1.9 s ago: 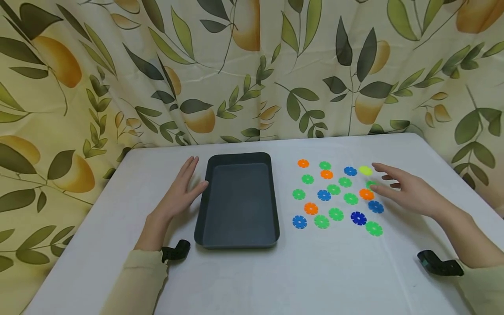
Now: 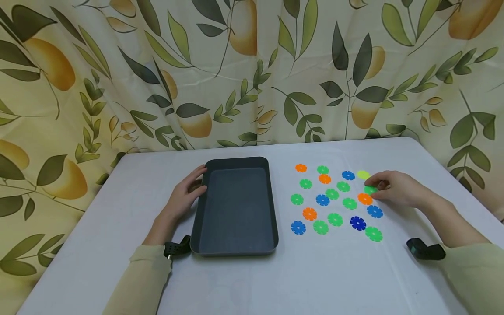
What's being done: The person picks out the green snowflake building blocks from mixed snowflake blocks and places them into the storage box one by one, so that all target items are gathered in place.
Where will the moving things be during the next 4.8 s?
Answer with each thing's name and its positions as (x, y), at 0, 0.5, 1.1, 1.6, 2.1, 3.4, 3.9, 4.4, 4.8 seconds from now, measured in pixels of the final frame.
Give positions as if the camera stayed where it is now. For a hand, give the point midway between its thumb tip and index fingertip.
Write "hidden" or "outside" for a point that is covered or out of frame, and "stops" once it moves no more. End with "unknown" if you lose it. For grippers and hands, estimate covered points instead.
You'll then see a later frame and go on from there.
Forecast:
green snowflake block: (370, 190) (370, 190) (372, 191) (375, 192) (375, 186) (270, 170) (241, 167) (225, 166) (220, 167)
right hand: (377, 190) (377, 191) (376, 192) (379, 190) (380, 182) (279, 166) (250, 163) (235, 163) (230, 165)

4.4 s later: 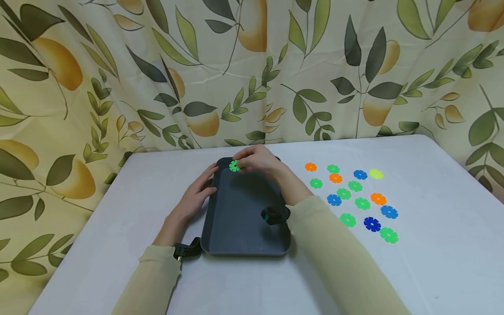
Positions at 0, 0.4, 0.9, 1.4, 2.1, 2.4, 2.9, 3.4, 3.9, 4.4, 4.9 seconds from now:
green snowflake block: (234, 165) (228, 167) (226, 168) (225, 170) stops
right hand: (244, 162) (238, 164) (236, 164) (235, 167) (238, 170) (239, 167) (239, 162) (239, 160) (242, 158) (250, 154) (275, 151)

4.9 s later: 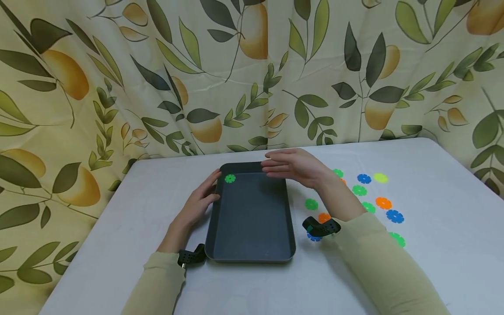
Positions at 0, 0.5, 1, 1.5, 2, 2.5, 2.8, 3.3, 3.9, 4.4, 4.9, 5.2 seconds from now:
right hand: (278, 156) (310, 167) (339, 173) (367, 179) (376, 187) (375, 195) (373, 198) (370, 204) (370, 206) (369, 207) stops

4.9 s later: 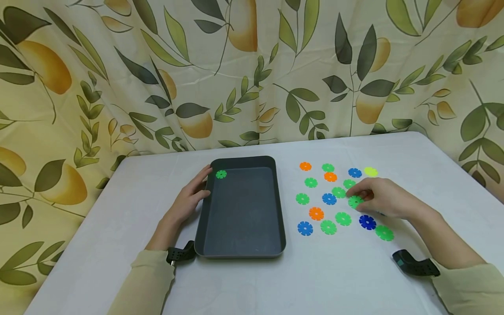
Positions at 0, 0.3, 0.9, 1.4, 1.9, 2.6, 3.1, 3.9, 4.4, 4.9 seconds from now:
green snowflake block: (355, 201) (355, 202) (353, 201) (353, 201) (350, 196) (316, 184) (296, 174) (268, 169) (255, 169) (243, 167)
right hand: (359, 202) (358, 203) (358, 200) (358, 196) (354, 191) (322, 179) (302, 169) (277, 164) (264, 164) (253, 162)

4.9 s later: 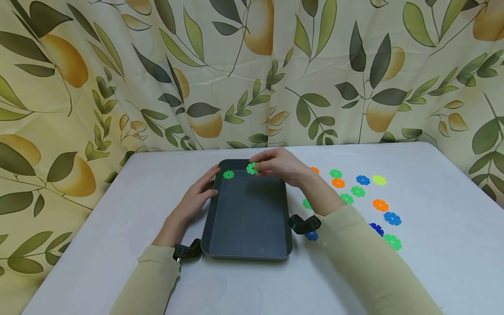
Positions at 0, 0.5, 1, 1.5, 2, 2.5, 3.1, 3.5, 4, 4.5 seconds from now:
green snowflake block: (253, 168) (242, 171) (233, 174) (230, 180) (229, 182) stops
right hand: (262, 164) (252, 166) (243, 170) (239, 176) (238, 178) (238, 175) (240, 172) (240, 171) (245, 170) (255, 162)

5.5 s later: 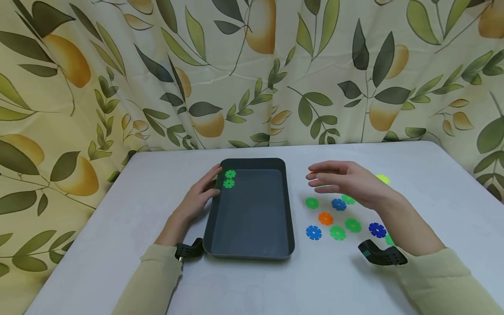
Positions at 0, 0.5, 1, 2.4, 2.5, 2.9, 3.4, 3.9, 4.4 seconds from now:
right hand: (321, 173) (353, 173) (369, 171) (368, 184) (367, 185) (366, 187) (364, 189) stops

